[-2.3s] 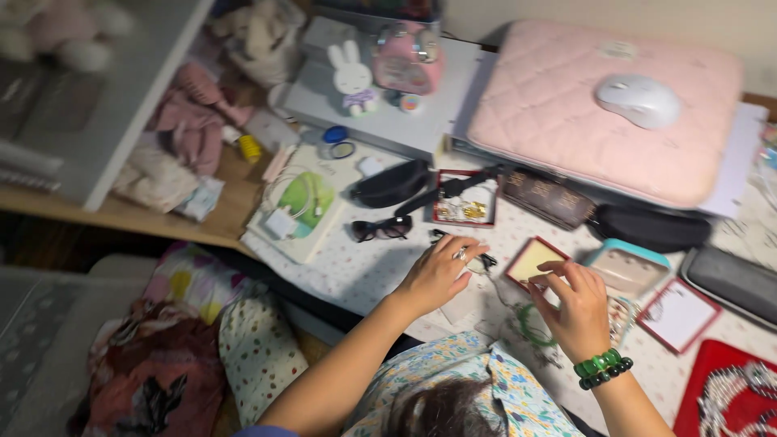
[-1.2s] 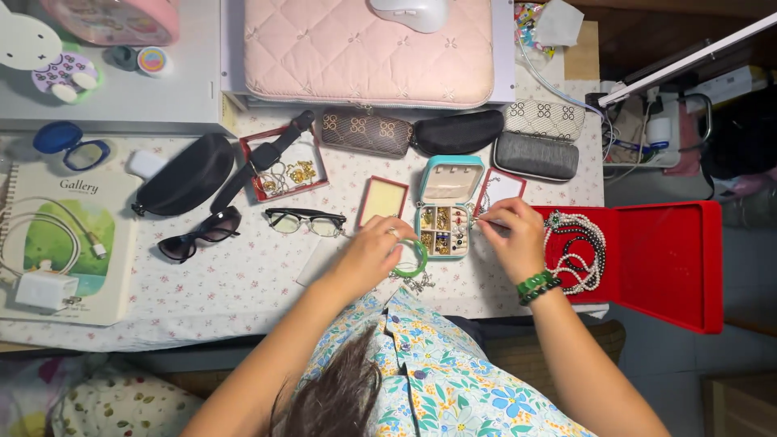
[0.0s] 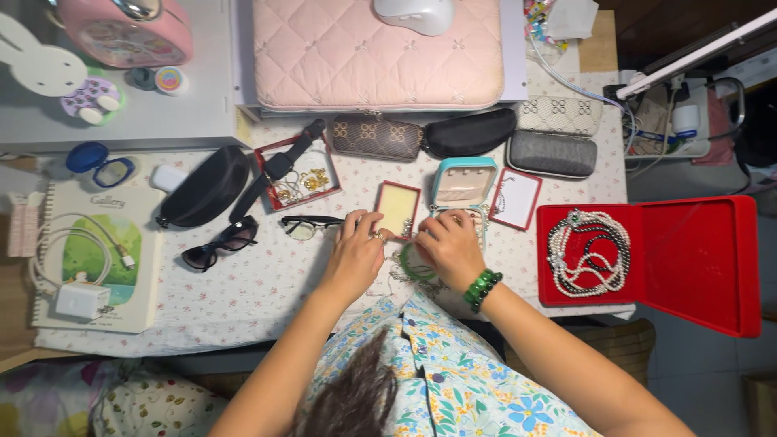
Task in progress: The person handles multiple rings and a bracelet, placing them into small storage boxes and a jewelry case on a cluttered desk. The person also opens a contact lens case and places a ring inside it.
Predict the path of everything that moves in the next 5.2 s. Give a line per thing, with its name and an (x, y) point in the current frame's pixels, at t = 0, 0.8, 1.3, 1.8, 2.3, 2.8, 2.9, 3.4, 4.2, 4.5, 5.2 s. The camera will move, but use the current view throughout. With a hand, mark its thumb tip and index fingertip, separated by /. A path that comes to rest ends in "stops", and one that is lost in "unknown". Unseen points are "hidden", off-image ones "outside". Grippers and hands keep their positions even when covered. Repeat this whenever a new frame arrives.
thin silver chain necklace: hidden hidden hidden hidden hidden (383, 265) (383, 265) (383, 265) (383, 265) (391, 265) (395, 236)
ornate silver ring: (376, 235) (377, 236) (408, 260) (416, 271) (398, 259) (366, 199) (344, 184) hidden hidden hidden hidden
small thin ring: (414, 237) (396, 216) (395, 210) stops
left hand: (379, 253)/(389, 238) (381, 253)/(392, 232) (388, 276)/(427, 256) (407, 321)/(434, 269) (407, 281)/(411, 271) (319, 241)/(322, 229) (311, 238)/(310, 226) (312, 239)/(311, 227) (341, 252)/(349, 241) (375, 260)/(388, 242) (394, 257)/(399, 231)
right hand: (421, 243)/(421, 239) (403, 239)/(401, 221) (412, 274)/(405, 256) (420, 285)/(412, 270) (403, 273)/(395, 258) (370, 206)/(367, 197) (354, 191)/(351, 178) (304, 162)/(301, 152) (423, 249)/(417, 236) (442, 269)/(437, 261) (405, 286)/(397, 252)

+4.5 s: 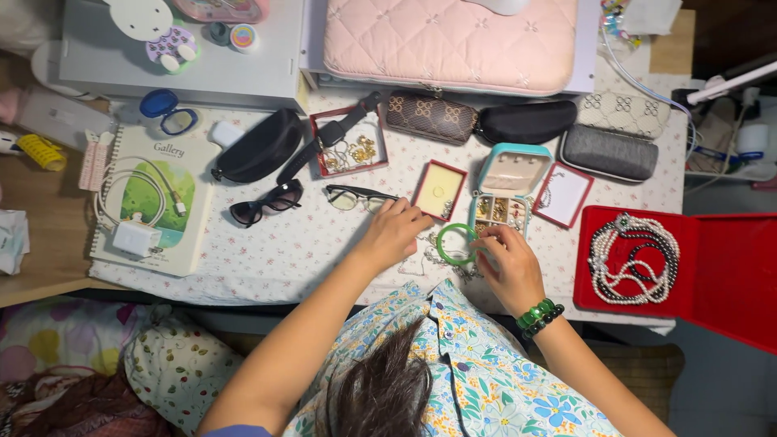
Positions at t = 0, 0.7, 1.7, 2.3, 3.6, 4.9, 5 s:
silver charm bracelet: (459, 269) (459, 269) (459, 269) (459, 269) (458, 262) (366, 145) (357, 143)
thin silver chain necklace: (425, 249) (437, 218) (402, 163) (370, 141) hidden hidden hidden
left hand: (412, 240)/(428, 224) (439, 236)/(446, 211) (373, 126)/(380, 112) (363, 121)/(366, 121) (435, 260)/(433, 252) (371, 138)/(368, 133) (356, 131)/(354, 126)
right hand: (481, 257)/(478, 247) (445, 267)/(441, 232) (436, 172)/(414, 180) (386, 139)/(377, 141) (494, 266)/(490, 255) (460, 247)/(453, 218) (457, 246)/(450, 220)

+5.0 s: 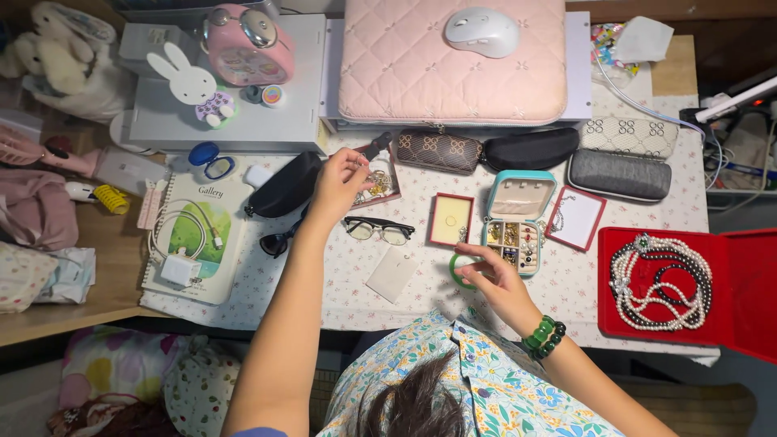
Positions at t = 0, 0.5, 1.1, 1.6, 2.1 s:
black smartwatch: (368, 151) (368, 151) (336, 167) (335, 168) (387, 202)
left hand: (369, 170)/(368, 166) (359, 184)/(364, 172) (351, 195)/(343, 175) (358, 188)/(343, 164) (424, 247)/(411, 183)
right hand: (465, 273)/(458, 248) (463, 264)/(456, 248) (460, 263)/(454, 247) (454, 259)/(447, 243) (436, 212)/(475, 155)

